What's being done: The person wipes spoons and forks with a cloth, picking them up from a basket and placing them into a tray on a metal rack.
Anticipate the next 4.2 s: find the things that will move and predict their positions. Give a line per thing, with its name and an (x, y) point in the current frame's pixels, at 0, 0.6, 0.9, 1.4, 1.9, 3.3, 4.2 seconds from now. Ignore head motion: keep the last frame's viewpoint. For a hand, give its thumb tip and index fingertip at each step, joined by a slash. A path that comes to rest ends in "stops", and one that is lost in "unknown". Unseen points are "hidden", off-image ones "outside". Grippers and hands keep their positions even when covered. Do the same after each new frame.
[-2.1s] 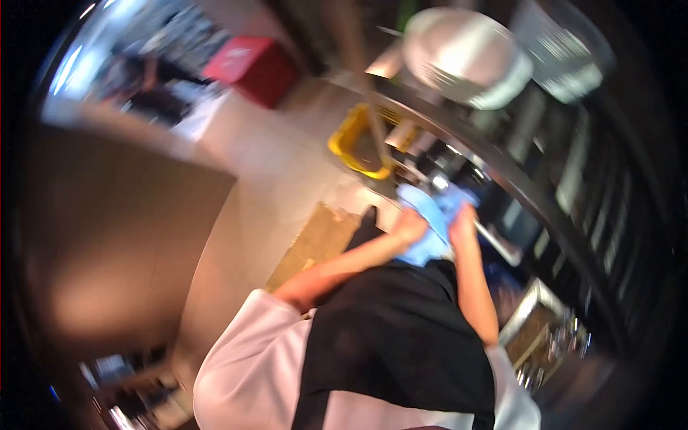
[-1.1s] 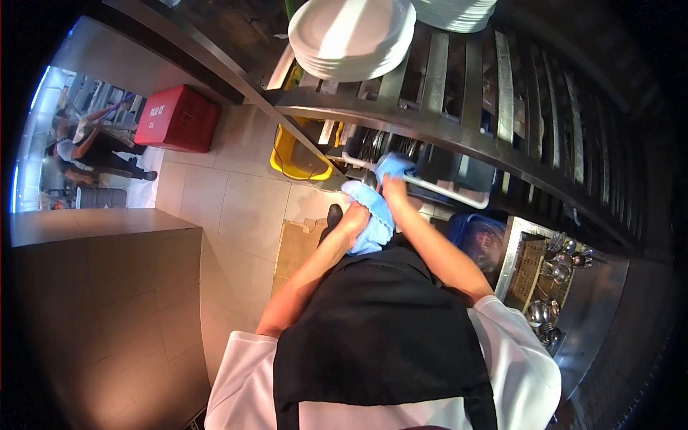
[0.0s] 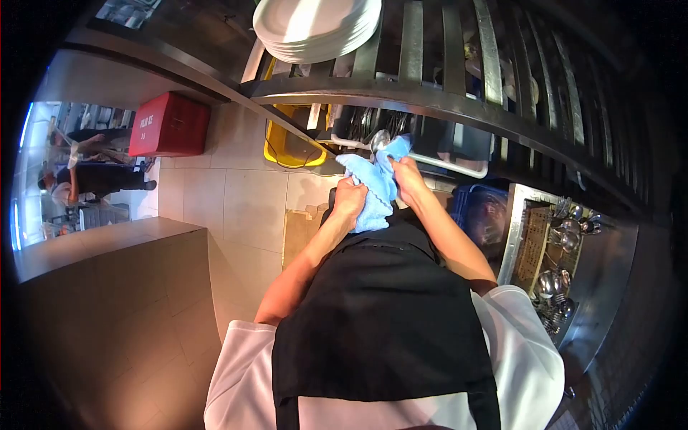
light blue cloth: (374, 188) (377, 184) (382, 184) (407, 193) (416, 199) (477, 243) (487, 256)
left hand: (366, 187)/(372, 184) (368, 174)/(373, 170) (377, 179)/(383, 176) (379, 160)/(394, 163) (364, 140)/(396, 153) (464, 245)/(482, 246) (479, 273)/(491, 268)
right hand: (388, 154)/(385, 159) (378, 156)/(373, 156) (386, 148)/(380, 153) (452, 204)/(442, 201) (472, 261)/(473, 246) (537, 282)/(548, 270) (593, 290)/(589, 278)

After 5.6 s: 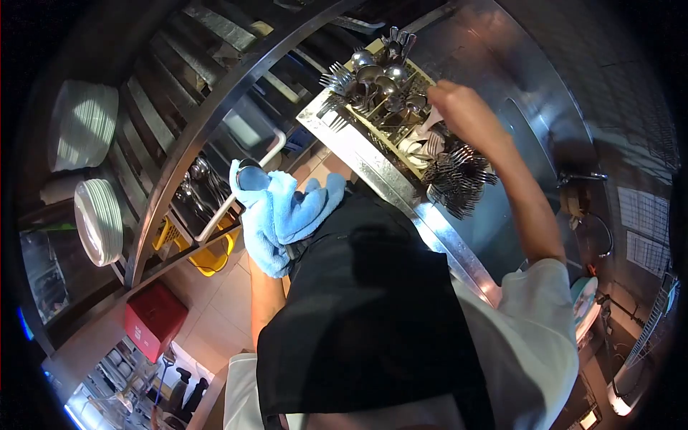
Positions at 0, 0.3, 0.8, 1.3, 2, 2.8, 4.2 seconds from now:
light blue cloth: (279, 215) (286, 211) (285, 193) (311, 192) (307, 167) hidden (308, 186)
bunch of metal spoons: (252, 177) (263, 174) (272, 158) (294, 146) (302, 115) hidden (284, 194)
metal fork: (429, 121) (433, 146) hidden hidden hidden hidden hidden
left hand: (288, 199)/(287, 191) (275, 191)/(282, 194) (284, 140)/(291, 160) (299, 150)/(316, 164) (333, 122)/(313, 122) unknown
right hand: (442, 107)/(437, 102) (430, 140)/(429, 138) (456, 60)/(439, 49) (360, 118)/(370, 102) (353, 117)/(349, 103) (385, 122)/(386, 108) (406, 97)/(402, 94)

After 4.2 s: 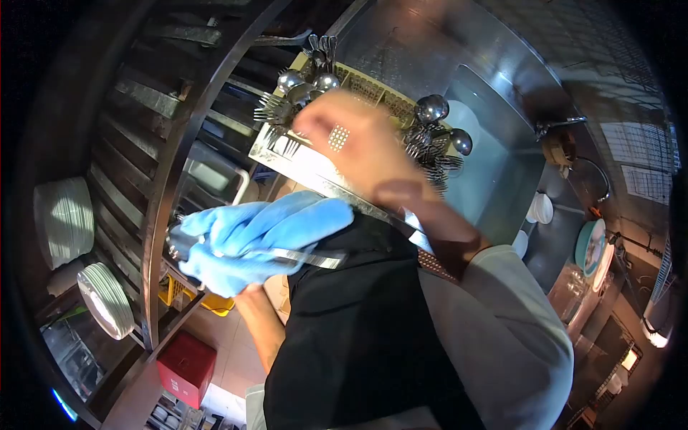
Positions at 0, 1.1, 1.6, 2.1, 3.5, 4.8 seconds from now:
light blue cloth: (256, 239) (225, 258) (209, 307) (196, 353) (204, 312) (228, 294)
bunch of metal spoons: (237, 253) (229, 247) (198, 297) (174, 346) (182, 309) (206, 288)
left hand: (202, 253)/(209, 227) (208, 250)/(211, 231) (196, 304)/(201, 290) (185, 354)/(181, 341) (192, 325)/(196, 314) (204, 316)/(204, 309)
right hand: (307, 129)/(307, 125) (280, 244)/(276, 241) (226, 306)/(226, 303) (199, 325)/(184, 322) (189, 294)/(188, 290) (218, 270)/(220, 271)

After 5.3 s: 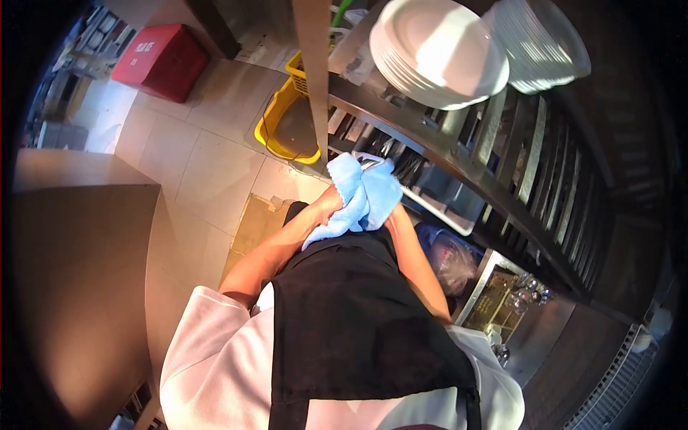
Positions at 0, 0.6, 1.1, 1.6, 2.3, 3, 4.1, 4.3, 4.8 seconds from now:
bunch of metal spoons: (365, 162) (371, 166) (368, 169) (378, 167) (370, 164) hidden (370, 163) (361, 160) (386, 164)
right hand: (368, 166)/(365, 171) (389, 158)/(381, 157) (374, 164)/(369, 169) (384, 165)/(380, 167) (376, 161)/(371, 164) (380, 167)/(372, 166) (379, 170)/(374, 166) (373, 155)/(368, 156) (394, 171)/(392, 168)

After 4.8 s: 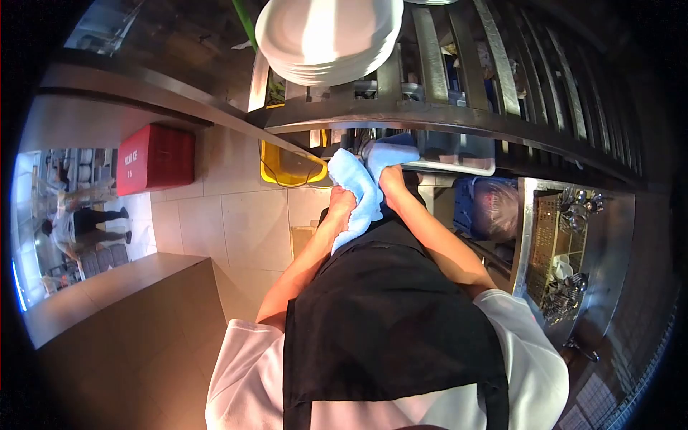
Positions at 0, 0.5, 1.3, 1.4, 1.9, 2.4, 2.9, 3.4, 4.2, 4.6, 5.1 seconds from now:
bunch of metal spoons: (365, 150) (363, 147) hidden hidden hidden (351, 154) (349, 156) (348, 159) hidden hidden hidden
left hand: (360, 182)/(363, 175) (356, 186)/(361, 180) (356, 190)/(365, 179) (353, 192)/(362, 179) (344, 190)/(350, 178) (344, 196)/(351, 184) (342, 192)/(350, 183) (343, 189)/(351, 181) (350, 193)/(357, 183) (358, 193)/(367, 186) (351, 187)/(359, 181)
right hand: (376, 153)/(375, 151) (374, 159)/(367, 157) (364, 162)/(358, 161) (367, 154)/(365, 153) (354, 164)/(345, 167) (380, 151)/(375, 151) (353, 162)/(343, 166) (355, 154)/(349, 158) (371, 162)/(366, 160) (371, 169)/(365, 163) (368, 157)/(363, 159)

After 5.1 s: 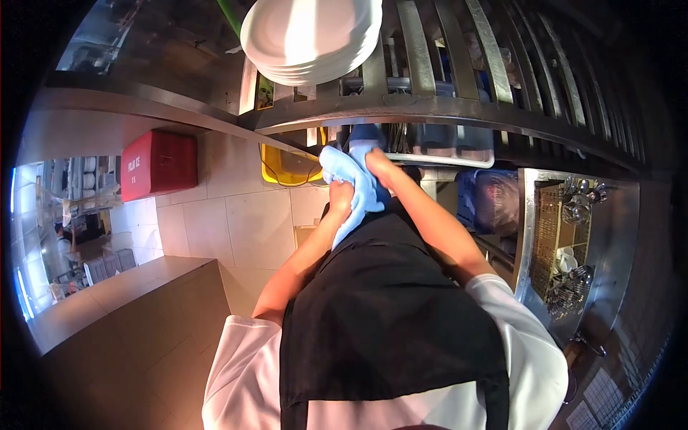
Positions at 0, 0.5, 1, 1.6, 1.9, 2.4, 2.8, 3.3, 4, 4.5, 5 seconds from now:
light blue cloth: (357, 183) (361, 182) (363, 184) (365, 181) (361, 182) (357, 188) (362, 185) (384, 176) (293, 236) (294, 252) (294, 253)
left hand: (347, 184)/(355, 177) (349, 186)/(361, 185) (338, 179)/(350, 173) (355, 183)/(366, 176) (351, 186)/(361, 181) (337, 182)/(345, 179) (348, 190)/(358, 190) (359, 139)/(373, 147) (271, 231)/(291, 212) (277, 254)/(287, 235) (276, 254)/(287, 237)
right hand: (363, 153)/(359, 156) (365, 148)/(357, 152) (376, 149)/(369, 153) (378, 151)/(377, 154) (373, 141)/(370, 140) (356, 152)/(350, 154) (365, 151)/(356, 152) (412, 174)/(403, 176) (380, 135)/(384, 133) (357, 135)/(358, 125) (339, 130)/(340, 133)

